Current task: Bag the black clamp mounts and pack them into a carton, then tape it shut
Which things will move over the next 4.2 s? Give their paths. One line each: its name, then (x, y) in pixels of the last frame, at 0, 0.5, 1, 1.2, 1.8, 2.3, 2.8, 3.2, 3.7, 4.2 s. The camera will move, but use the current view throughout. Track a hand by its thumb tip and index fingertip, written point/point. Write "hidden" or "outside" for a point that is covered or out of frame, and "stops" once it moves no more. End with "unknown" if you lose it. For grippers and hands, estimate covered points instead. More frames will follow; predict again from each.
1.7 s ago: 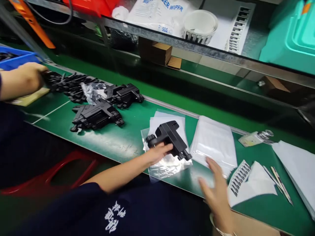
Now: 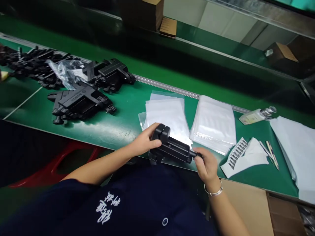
black clamp mount: (170, 147) (167, 136) (173, 134) (174, 136) (165, 130) (167, 126) (182, 147) (193, 145) (183, 140) (163, 141)
left hand: (163, 142)/(166, 129) (161, 127)/(161, 122) (163, 128)/(164, 120) (162, 126)/(165, 120) (152, 114)/(157, 118) (154, 111)/(161, 115) (185, 128)/(190, 126) (182, 159)/(186, 127) (167, 129)/(175, 131) (166, 124)/(169, 136)
right hand: (194, 157)/(190, 150) (198, 144)/(190, 137) (192, 138)/(188, 139) (194, 138)/(191, 137) (188, 138)/(179, 136) (182, 143)/(184, 130) (192, 140)/(180, 138) (204, 149)/(196, 140) (201, 145)/(195, 141) (167, 150)/(173, 134)

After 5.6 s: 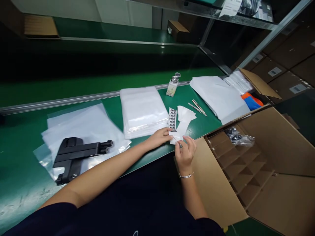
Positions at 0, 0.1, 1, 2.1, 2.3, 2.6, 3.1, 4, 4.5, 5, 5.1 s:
black clamp mount: (76, 155) (76, 155) (71, 167) (75, 162) (78, 161) (68, 160) (112, 144) (131, 155) (71, 173) (60, 179) (54, 172)
clear plastic bag: hidden hidden hidden hidden hidden (73, 165) (88, 156) (68, 161) (29, 172) (20, 181) (32, 174)
small barcode label: (180, 142) (182, 142) (93, 158) hidden hidden (93, 154) hidden hidden (94, 164) hidden hidden
left hand: (175, 137)/(174, 130) (169, 140)/(168, 128) (83, 160)/(87, 145) (93, 167)/(100, 162) (93, 166)/(101, 157) (54, 168)/(63, 157) (106, 181)/(118, 174) (79, 167)/(82, 171) (55, 176)/(67, 173) (80, 153)/(91, 140) (85, 159)/(98, 149)
right hand: (179, 143)/(178, 143) (186, 145)/(184, 145) (93, 152)/(100, 156) (107, 155)/(101, 144) (108, 153)/(100, 142) (105, 154)/(100, 138) (134, 140)/(141, 128) (139, 141)/(134, 133) (103, 166)/(106, 152) (93, 170)/(90, 164) (97, 168)/(95, 161)

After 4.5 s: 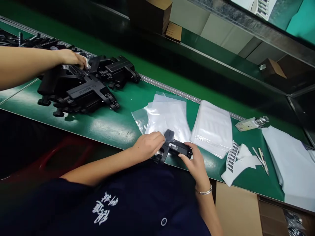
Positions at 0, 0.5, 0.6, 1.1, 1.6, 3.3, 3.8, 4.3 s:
black clamp mount: (173, 147) (170, 146) (169, 140) (169, 139) (185, 162) hidden hidden hidden
black clamp mount: (89, 92) (89, 92) (89, 92) (89, 92) hidden hidden (86, 87) (115, 105)
clear plastic bag: (154, 128) (149, 130) (157, 132) (177, 144) (207, 164) hidden hidden hidden
left hand: (162, 140)/(162, 142) (180, 137)/(187, 132) (183, 144)/(191, 143) (208, 182)/(220, 184) (194, 157)/(196, 141) (201, 169)/(204, 164) (90, 92)/(88, 83) unknown
right hand: (181, 153)/(185, 144) (175, 152)/(176, 146) (178, 153)/(179, 147) (175, 148)/(176, 137) (242, 172)/(244, 158) unknown

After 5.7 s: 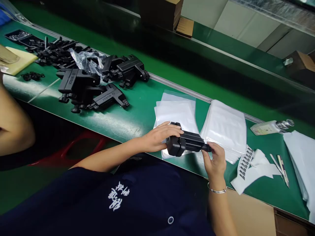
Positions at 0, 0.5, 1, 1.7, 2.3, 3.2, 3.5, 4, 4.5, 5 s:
black clamp mount: (185, 142) (181, 144) (182, 148) (186, 144) (192, 142) (178, 128) (177, 123) (193, 147) (199, 148) (186, 138)
left hand: (172, 144)/(179, 139) (169, 146)/(178, 132) (172, 153)/(177, 136) (185, 138)/(182, 129) (190, 132)/(186, 128) (170, 113)/(170, 120) (165, 109)/(169, 116) (192, 141)/(197, 123) (183, 158)/(195, 132) (175, 124)/(181, 132)
right hand: (203, 150)/(209, 143) (205, 157)/(204, 154) (208, 154)/(200, 148) (214, 157)/(217, 146) (212, 149)/(206, 149) (194, 147)/(192, 139) (178, 154)/(179, 143) (203, 144)/(190, 140) (209, 157)/(207, 144) (200, 145)/(201, 141)

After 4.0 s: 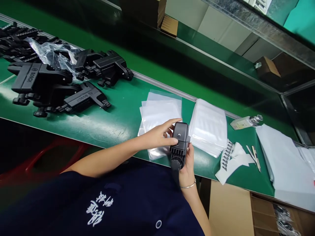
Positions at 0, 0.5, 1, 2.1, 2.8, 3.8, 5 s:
black clamp mount: (179, 144) (185, 145) (173, 137) (170, 134) (170, 134) (167, 137) (171, 139)
small barcode label: hidden hidden hidden (226, 166) (246, 183) (171, 138) hidden
left hand: (178, 139)/(182, 120) (168, 157)/(180, 130) (161, 123)/(167, 131) (221, 164)/(221, 157) (209, 162)/(215, 151) (164, 135)/(171, 129) (169, 146)/(170, 147)
right hand: (189, 140)/(177, 138) (194, 153)/(193, 141) (185, 142)/(186, 138) (232, 171)/(231, 167) (251, 191)/(244, 187) (174, 135)/(175, 140) (178, 141)/(178, 132)

